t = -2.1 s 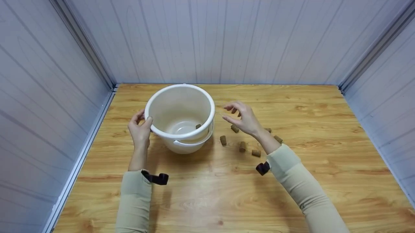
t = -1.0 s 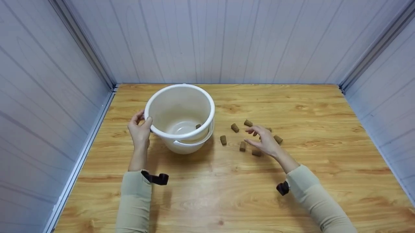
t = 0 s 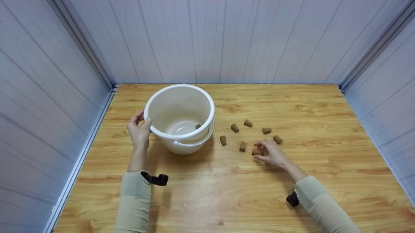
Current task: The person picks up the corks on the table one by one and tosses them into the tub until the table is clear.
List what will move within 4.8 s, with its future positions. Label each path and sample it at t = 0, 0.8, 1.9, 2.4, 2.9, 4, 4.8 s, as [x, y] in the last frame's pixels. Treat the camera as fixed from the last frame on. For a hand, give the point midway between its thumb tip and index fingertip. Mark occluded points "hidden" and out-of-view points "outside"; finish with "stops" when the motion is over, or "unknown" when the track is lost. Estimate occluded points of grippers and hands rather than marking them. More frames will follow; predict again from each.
brown cork: [256, 153] [256, 153] [256, 151] [255, 147] [251, 141] [237, 125] [218, 111]
right hand: [253, 149] [254, 152] [254, 150] [253, 147] [249, 142] [235, 126] [218, 111]

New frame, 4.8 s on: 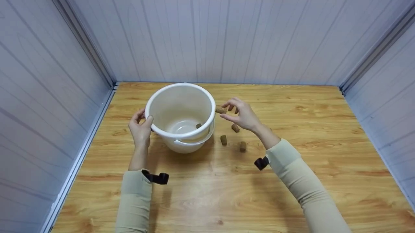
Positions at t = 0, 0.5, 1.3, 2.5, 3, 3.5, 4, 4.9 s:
brown cork: [220, 110] [204, 103] [187, 102] hidden hidden hidden hidden hidden
right hand: [219, 111] [203, 104] [186, 103] [202, 104] [216, 108] [232, 112] [245, 115] [267, 123]

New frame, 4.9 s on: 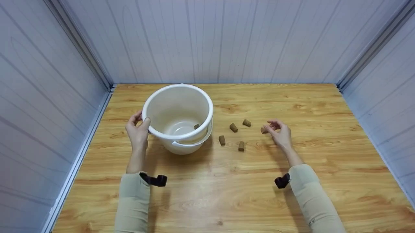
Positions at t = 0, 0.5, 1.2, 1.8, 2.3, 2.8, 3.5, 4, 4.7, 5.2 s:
brown cork: [276, 139] [276, 139] [276, 139] [276, 138] [276, 138] [276, 138] [276, 135] [271, 131] [258, 124] [250, 118]
right hand: [265, 123] [273, 127] [274, 133] [274, 136] [274, 137] [274, 137] [275, 135] [268, 130] [256, 124] [247, 117]

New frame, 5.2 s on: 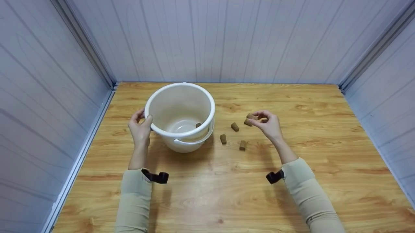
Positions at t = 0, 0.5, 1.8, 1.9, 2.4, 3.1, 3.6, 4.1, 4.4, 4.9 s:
brown cork: [252, 117] [242, 110] [205, 99] [202, 99] [193, 98] hidden hidden hidden hidden hidden
right hand: [249, 117] [238, 110] [202, 98] [199, 98] [190, 97] [195, 96] [203, 99] [217, 104] [223, 108] [231, 118]

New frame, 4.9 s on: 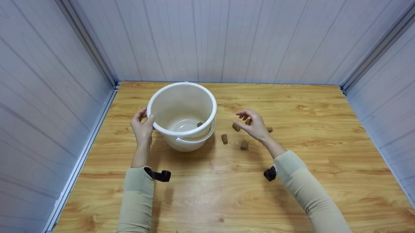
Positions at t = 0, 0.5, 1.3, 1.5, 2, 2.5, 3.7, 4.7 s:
brown cork: [244, 145] [244, 145] [244, 145] [244, 145] [244, 145] [244, 144] [242, 138] [233, 127]
right hand: [233, 117] [238, 126] [242, 139] [243, 141] [242, 142] [242, 143] [241, 138] [232, 127]

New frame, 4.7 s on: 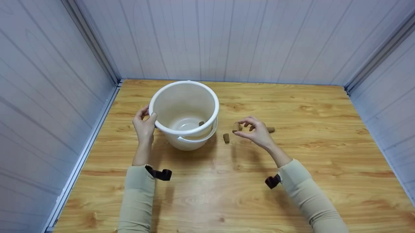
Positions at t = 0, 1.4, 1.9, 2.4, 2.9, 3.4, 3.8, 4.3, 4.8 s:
brown cork: [236, 127] [207, 106] [201, 103] hidden hidden hidden hidden hidden hidden
right hand: [234, 127] [206, 106] [199, 103] [198, 100] [204, 98] [215, 100] [222, 105] [226, 114] [226, 123]

